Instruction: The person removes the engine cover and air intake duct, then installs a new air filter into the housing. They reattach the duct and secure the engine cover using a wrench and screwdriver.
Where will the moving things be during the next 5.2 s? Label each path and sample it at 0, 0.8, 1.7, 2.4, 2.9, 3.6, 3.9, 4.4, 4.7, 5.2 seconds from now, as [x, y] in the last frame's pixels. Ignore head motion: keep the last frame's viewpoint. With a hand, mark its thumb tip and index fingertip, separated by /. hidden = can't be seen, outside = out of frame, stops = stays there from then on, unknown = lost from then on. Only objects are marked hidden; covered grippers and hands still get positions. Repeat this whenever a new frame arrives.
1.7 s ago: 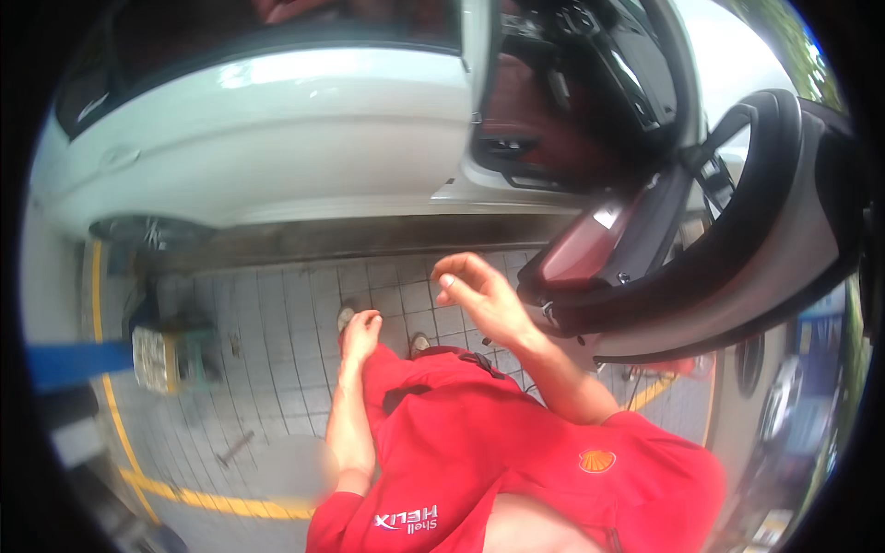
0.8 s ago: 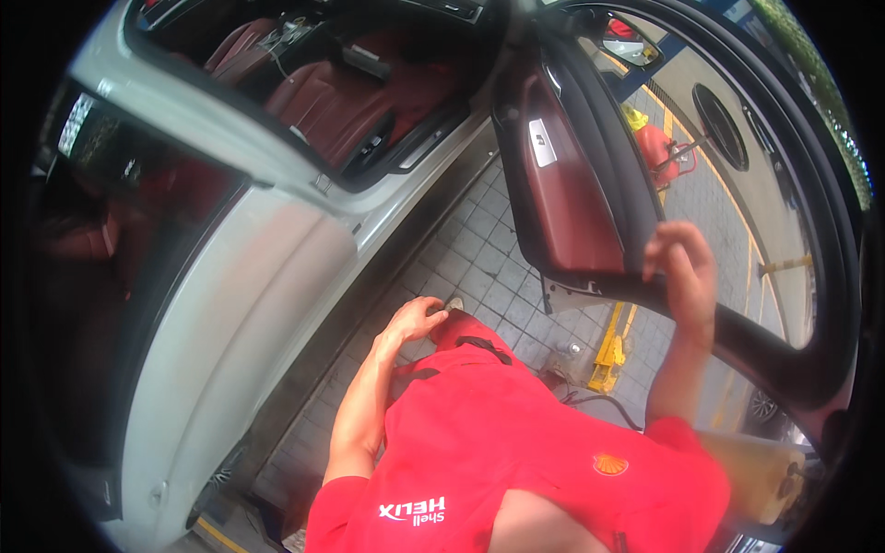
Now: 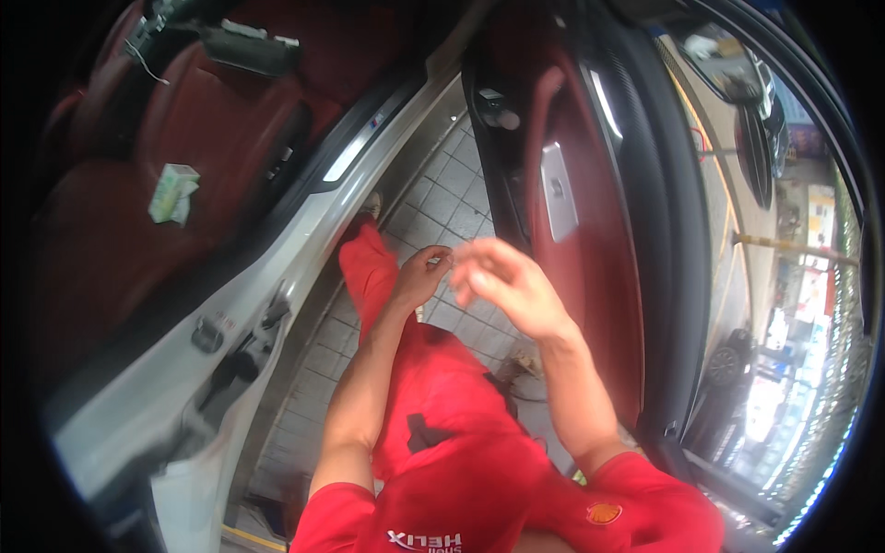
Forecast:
white car door with red inner trim: [622, 235] [622, 235] [622, 235] [622, 235] [669, 322] [581, 155] stops
orange-handled screwdriver: hidden [383, 10] [411, 38] [457, 347] [477, 484] outside outside hidden hidden hidden
L-shaped metal socket wrench: hidden hidden hidden [435, 321] [486, 464] outside outside [569, 526] [604, 515] [642, 465]
left hand: [450, 259]/[448, 252] [481, 199]/[477, 203] [468, 198]/[463, 203] [384, 269]/[386, 265] [609, 513]/[624, 513] [618, 547]/[599, 549] [539, 539]/[522, 543] [557, 536]/[551, 529] [598, 519]/[593, 514] [609, 436]/[600, 433]
right hand: [469, 274]/[453, 255] [387, 27]/[393, 20] [394, 25]/[392, 32] [442, 356]/[441, 361] [470, 477]/[466, 479] outside outside [554, 537]/[551, 534] [595, 520]/[592, 519] [638, 474]/[634, 471]

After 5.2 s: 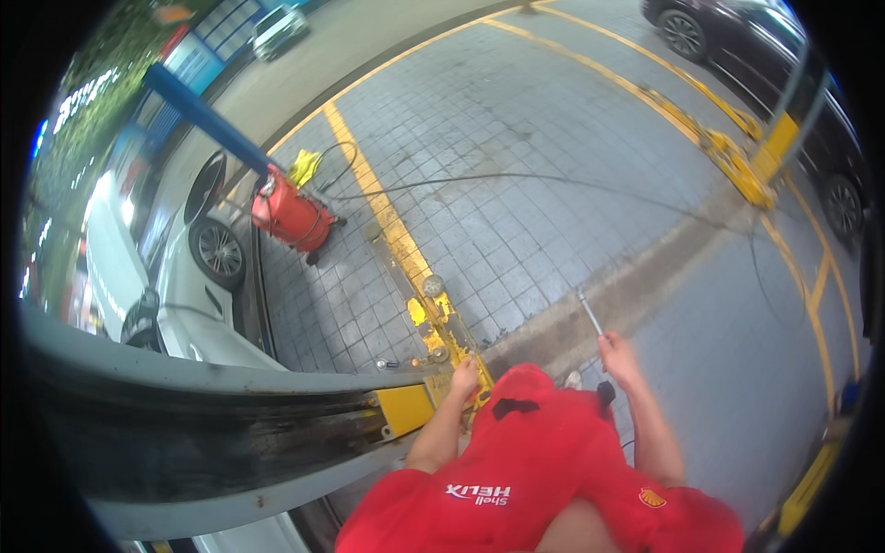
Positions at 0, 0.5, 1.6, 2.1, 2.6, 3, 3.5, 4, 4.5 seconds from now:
orange-handled screwdriver: hidden hidden [393, 206] [282, 158] [262, 169] [222, 190] [185, 208] [173, 235] [179, 240]
L-shaped metal socket wrench: [592, 317] [507, 196] [339, 89] [282, 99] [234, 122] [204, 145] [180, 167] [163, 196] [162, 221]
left hand: [475, 360]/[473, 367] [466, 349]/[469, 354] [385, 191]/[389, 191] [284, 153]/[285, 159] [262, 166]/[263, 170] [221, 188]/[222, 192] [185, 205]/[185, 209] [173, 232]/[174, 237] [179, 238]/[180, 241]
right hand: [600, 337]/[597, 338] [519, 200]/[514, 200] [335, 90]/[335, 92] [282, 97]/[281, 99] [234, 122]/[233, 123] [204, 144]/[204, 144] [181, 162]/[181, 162] [164, 195]/[162, 194] [160, 222]/[159, 224]

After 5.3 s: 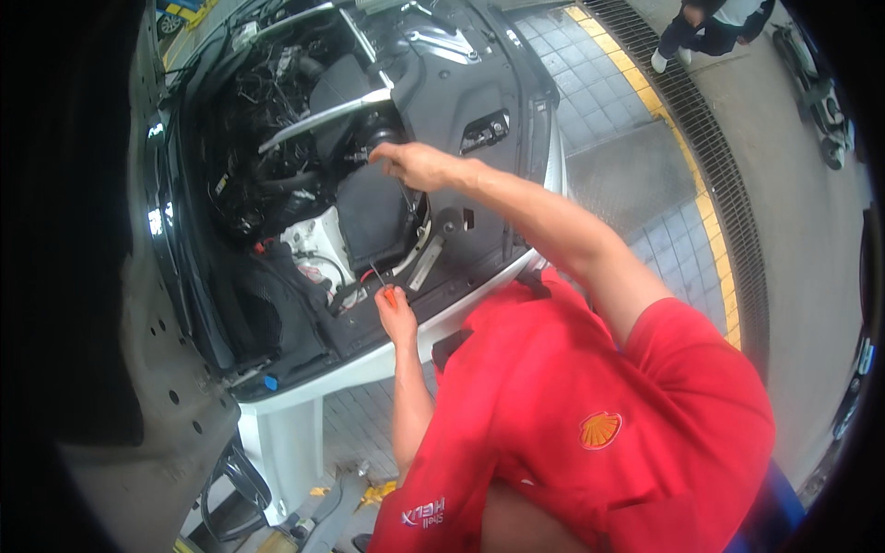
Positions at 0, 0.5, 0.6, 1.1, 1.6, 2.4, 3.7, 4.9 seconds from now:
orange-handled screwdriver: [389, 293] [389, 292] [388, 292] [355, 207] [357, 201] [358, 203] [375, 238] [489, 238]
left hand: [397, 288]/[391, 288] [396, 287]/[390, 286] [396, 286]/[389, 285] [362, 198]/[358, 199] [366, 196]/[368, 200] [367, 193]/[368, 197] [364, 220]/[368, 222] [404, 209]/[421, 193]
right hand: [391, 171]/[371, 158] [382, 177]/[372, 158] [381, 172]/[375, 152] [380, 175]/[377, 157] [386, 176]/[380, 156] [383, 177]/[366, 165] [375, 185]/[378, 181] [383, 185]/[386, 174]

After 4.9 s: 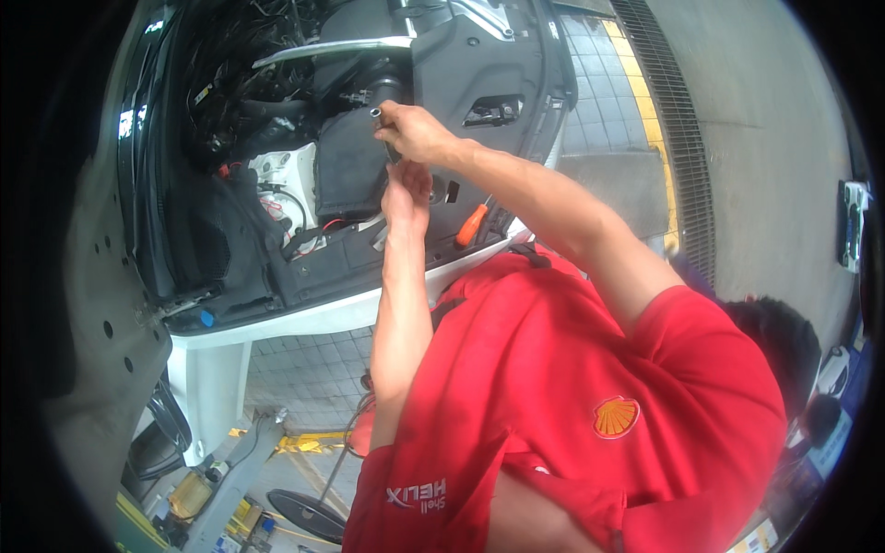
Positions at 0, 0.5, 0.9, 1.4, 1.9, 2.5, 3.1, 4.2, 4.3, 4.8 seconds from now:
L-shaped metal socket wrench: [386, 138] [405, 143] [407, 136] [413, 131] [410, 130] [402, 130] [373, 124] [315, 152] stops
left hand: [388, 165]/[410, 153] [394, 133]/[403, 126] [403, 112]/[403, 109] [403, 107]/[405, 104] [402, 108]/[407, 106] [395, 111]/[396, 106] [373, 101]/[375, 96] [314, 128]/[319, 117] [314, 129]/[319, 119] [303, 136]/[303, 129]
right hand: [377, 135]/[383, 124] [400, 124]/[413, 105] [403, 107]/[423, 93] [414, 89]/[434, 76] [410, 93]/[420, 78] [398, 100]/[398, 91] [373, 87]/[372, 79] [312, 120]/[312, 110] [310, 121]/[308, 113] [304, 118]/[314, 100]

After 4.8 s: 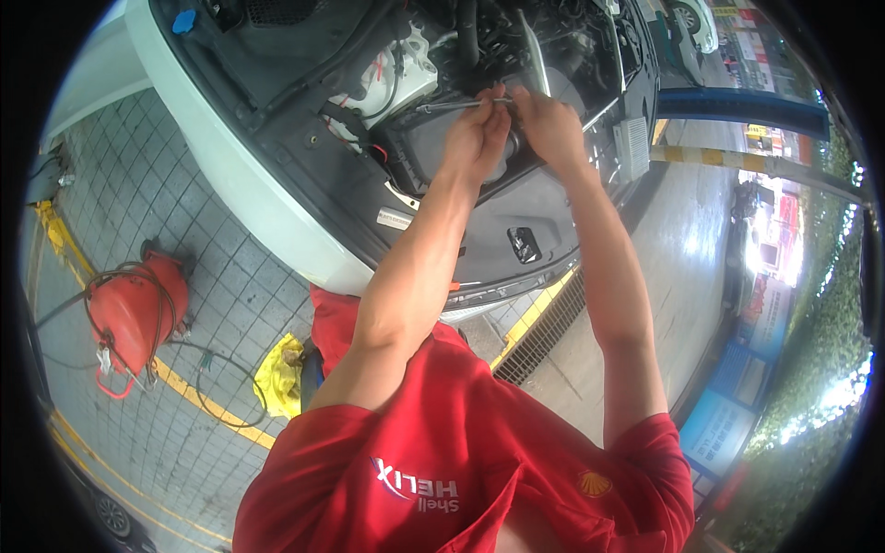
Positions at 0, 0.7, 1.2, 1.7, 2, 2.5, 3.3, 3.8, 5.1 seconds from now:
L-shaped metal socket wrench: [465, 104] [465, 94] [463, 96] [463, 97] [462, 100] [462, 102] [465, 100] [465, 154] [463, 156]
left hand: [479, 94]/[488, 92] [468, 76]/[484, 81] [480, 82]/[487, 84] [485, 79]/[493, 85] [483, 82]/[492, 87] [486, 83]/[492, 87] [491, 87]/[495, 92] [493, 143]/[501, 145] [483, 147]/[492, 146]
right hand: [510, 99]/[519, 100] [503, 78]/[511, 78] [513, 81]/[512, 76] [511, 76]/[518, 83] [509, 82]/[520, 87] [512, 80]/[522, 90] [511, 84]/[522, 90] [519, 149]/[525, 148] [512, 153]/[517, 152]

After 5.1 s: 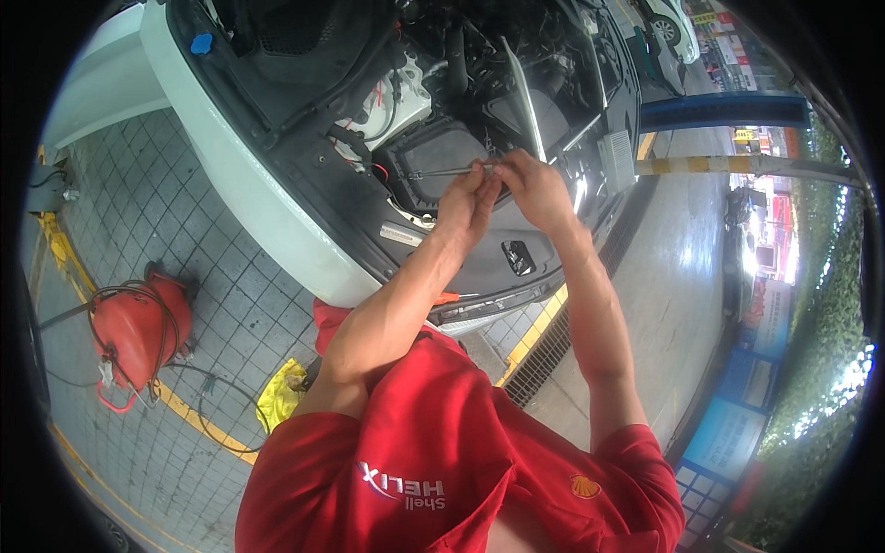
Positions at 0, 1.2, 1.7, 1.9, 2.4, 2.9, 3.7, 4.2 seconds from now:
L-shaped metal socket wrench: [456, 171] [452, 164] [451, 162] [448, 164] [465, 147] [443, 141] [434, 141] [443, 143]
left hand: [474, 163]/[482, 162] [474, 145]/[484, 151] [473, 142]/[483, 147] [475, 148]/[482, 149] [458, 141]/[464, 151] [432, 158]/[434, 145] [351, 177]/[354, 157] [368, 179]/[369, 157]
right hand: [499, 165]/[504, 165] [494, 152]/[504, 150] [495, 146]/[503, 144] [491, 144]/[502, 145] [479, 144]/[479, 125] [465, 131]/[459, 125] [447, 131]/[451, 129] [449, 139]/[447, 135]

